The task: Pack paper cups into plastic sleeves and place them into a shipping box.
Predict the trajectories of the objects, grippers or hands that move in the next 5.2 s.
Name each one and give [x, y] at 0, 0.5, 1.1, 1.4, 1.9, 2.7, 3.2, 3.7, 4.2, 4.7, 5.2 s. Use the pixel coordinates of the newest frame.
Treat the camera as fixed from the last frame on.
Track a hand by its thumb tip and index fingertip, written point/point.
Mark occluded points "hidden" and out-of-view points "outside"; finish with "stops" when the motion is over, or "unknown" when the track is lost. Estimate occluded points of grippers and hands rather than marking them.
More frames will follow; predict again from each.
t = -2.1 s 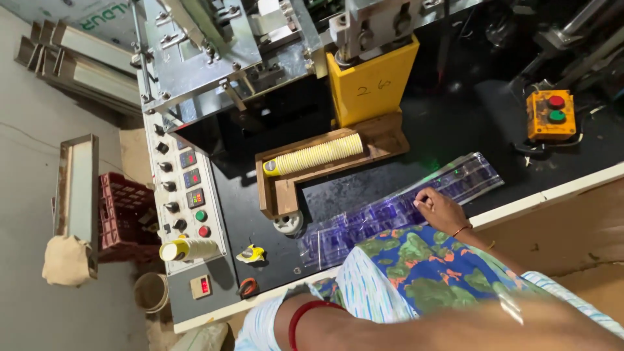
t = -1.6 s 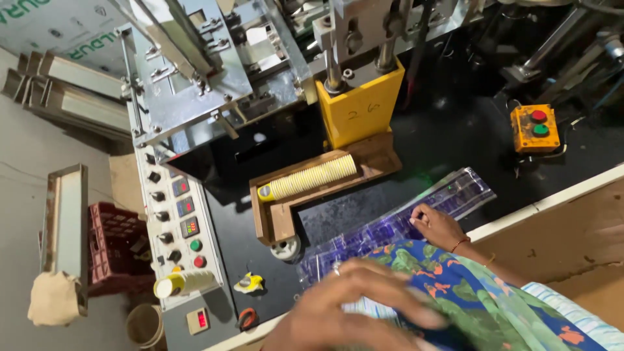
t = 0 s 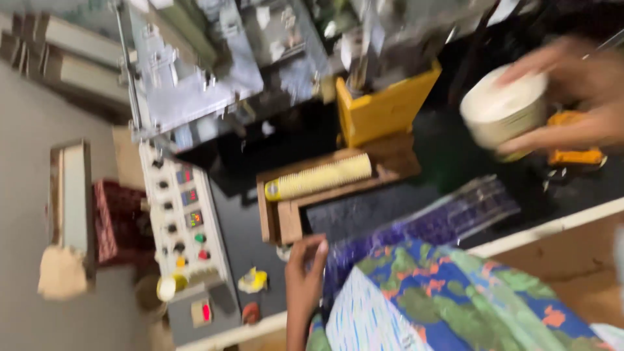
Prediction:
long stack of yellow paper cups: [318, 177] [318, 177] [318, 177] [318, 177] [318, 177] [318, 177] [318, 177] [318, 177] [333, 186] [399, 229] [406, 264]
short stack of yellow paper cups: [505, 112] [381, 162] [385, 162] [385, 164] [384, 166] [417, 159] stops
clear plastic sleeve with purple print: [409, 232] [409, 232] [409, 232] [409, 232] [400, 234] [378, 242] [371, 234] [358, 228] [350, 222] [357, 218] [343, 191]
left hand: [321, 247]/[320, 241] [329, 253]/[326, 248] [348, 252]/[344, 246] [342, 258]/[337, 252] [335, 268]/[328, 259] [351, 246]/[349, 240] [371, 234]/[370, 234] [325, 231]/[322, 227] [291, 199]/[289, 193] [347, 204]/[348, 197] [326, 178]/[327, 168]
right hand: [508, 138]/[510, 96] [392, 160]/[383, 165] [394, 168]/[398, 159] [383, 179]/[378, 160] [379, 180]/[376, 160] [390, 241]/[379, 224] [381, 246]/[387, 242] [383, 211]/[387, 210] [381, 185]/[388, 178] [370, 192]/[355, 159] [380, 230]/[348, 185]

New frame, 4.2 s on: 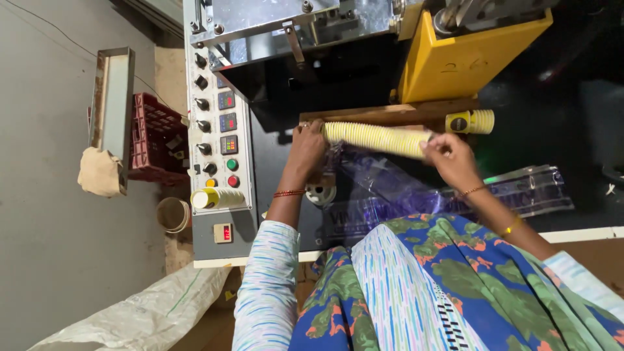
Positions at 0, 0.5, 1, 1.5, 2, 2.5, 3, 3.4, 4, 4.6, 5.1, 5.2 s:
long stack of yellow paper cups: [371, 137] [438, 186] [444, 216] [444, 223] [435, 227] [439, 173] [484, 222] [474, 224] [443, 206] [420, 198] [463, 236] [464, 242]
clear plastic sleeve with purple print: [375, 180] [390, 177] [387, 149] [406, 110] [398, 160] [430, 165] [461, 213] [455, 210] [433, 197] [415, 193] [464, 229] [464, 237]
left hand: [323, 143]/[322, 137] [387, 151]/[391, 143] [374, 117]/[378, 106] [376, 85]/[367, 82] [426, 230]/[433, 222] [493, 271]/[491, 258] [474, 258]/[476, 180] [436, 215]/[416, 160] [381, 208]/[380, 165] [420, 224]/[440, 203] [448, 221]/[459, 210] [452, 217]/[471, 206]
right hand: [422, 146]/[430, 141] [418, 140]/[408, 105] [427, 172]/[401, 123] [431, 174]/[404, 128] [476, 265]/[446, 205] [440, 217]/[450, 173] [495, 205]/[506, 204] [499, 205]/[492, 184] [500, 189]/[489, 169] [484, 265]/[464, 240] [468, 196]/[461, 191] [468, 191]/[458, 186]

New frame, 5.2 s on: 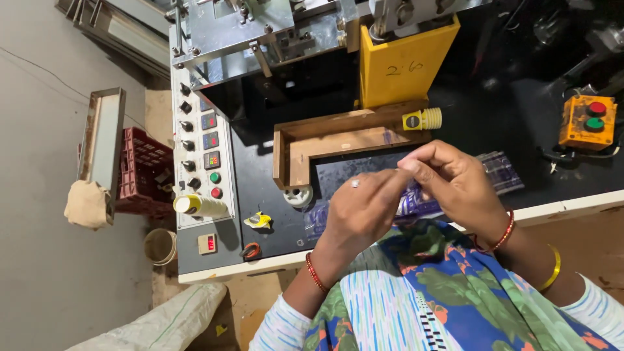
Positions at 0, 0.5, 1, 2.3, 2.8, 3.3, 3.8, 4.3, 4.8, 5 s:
long stack of yellow paper cups: [408, 205] [395, 199] [395, 195] [179, 325] outside hidden hidden hidden hidden hidden
medium stack of yellow paper cups: hidden hidden hidden hidden hidden hidden outside [578, 27] [441, 134] [368, 149]
clear plastic sleeve with purple print: [410, 204] [395, 197] [400, 195] [179, 325] outside hidden hidden hidden hidden hidden
left hand: [395, 185]/[403, 168] [386, 180]/[390, 184] [380, 171]/[374, 168] [197, 322]/[159, 330] [166, 332]/[160, 336] [365, 230]/[354, 221] [332, 232]/[322, 225] [331, 228]/[320, 220] [330, 227]/[320, 221] [331, 238]/[321, 231]
right hand: [411, 168]/[405, 166] [407, 190]/[409, 179] [420, 180]/[431, 188] unknown

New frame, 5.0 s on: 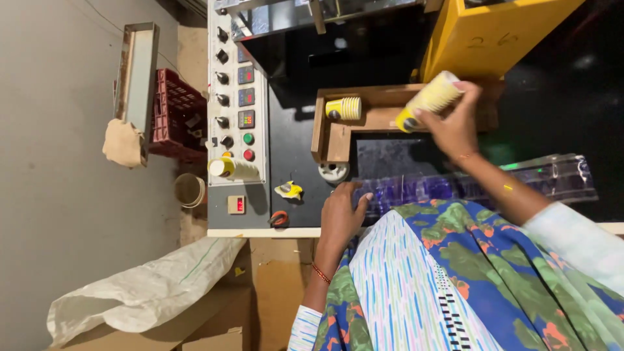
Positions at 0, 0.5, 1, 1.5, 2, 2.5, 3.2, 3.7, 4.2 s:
medium stack of yellow paper cups: [429, 101] [375, 105] stops
crumpled yellow paper cup: [289, 190] [289, 190] [298, 188] [358, 197] [440, 200] [441, 213] [313, 239] [123, 331] hidden
left hand: [369, 196]/[359, 187] [334, 219]/[326, 212] [308, 186]/[285, 175] [349, 202]/[346, 196] [410, 194]/[410, 187] [423, 195]/[431, 203] [322, 226]/[325, 222] [127, 330]/[129, 327] [217, 259]/[222, 257]
right hand: [417, 116]/[452, 85] [404, 115]/[404, 108] [473, 159]/[471, 155] [455, 171]/[452, 165] [429, 196]/[423, 182] [434, 215]/[422, 167] [394, 226]/[378, 195] [387, 202]/[388, 180] [379, 210]/[383, 198]

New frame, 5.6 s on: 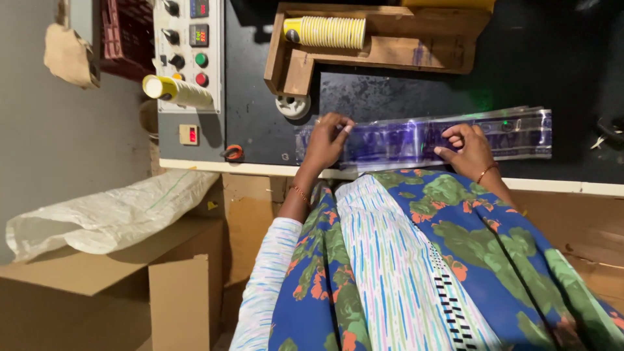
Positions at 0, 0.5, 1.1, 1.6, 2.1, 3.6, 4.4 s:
clear plastic sleeve with purple print: [400, 140] [412, 143] [413, 142] [409, 141] [422, 141] [369, 157] [372, 153]
left hand: [346, 131]/[349, 126] [331, 123]/[333, 127] [336, 139]/[333, 147] [342, 138]/[333, 150] [371, 136]/[377, 137] [322, 180]/[330, 180] [372, 141]/[352, 159]
right hand: [437, 150]/[448, 136] [450, 154]/[460, 139] [455, 151]/[466, 138] [472, 143]/[478, 136] [422, 176]/[453, 121] [472, 139]/[477, 139] [547, 137]/[577, 126]

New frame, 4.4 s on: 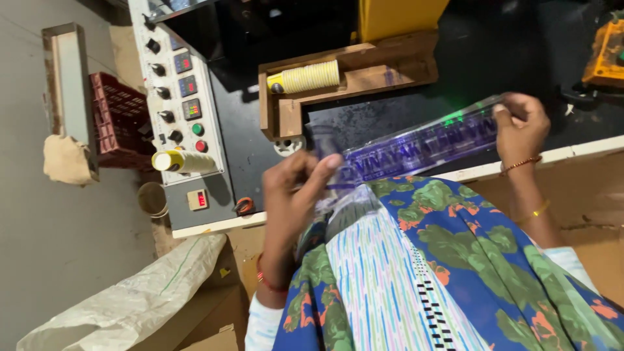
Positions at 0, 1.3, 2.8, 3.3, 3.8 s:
tall stack of yellow paper cups: hidden hidden outside outside [550, 9]
clear plastic sleeve with purple print: [336, 171] [391, 158] [376, 157] [368, 161] [364, 164]
left hand: [332, 160]/[323, 181] [392, 153]/[377, 153] [309, 163]/[310, 166] [312, 164]/[312, 165] [309, 172]/[307, 175]
right hand: [505, 110]/[526, 93] [409, 146]/[418, 148] outside unknown

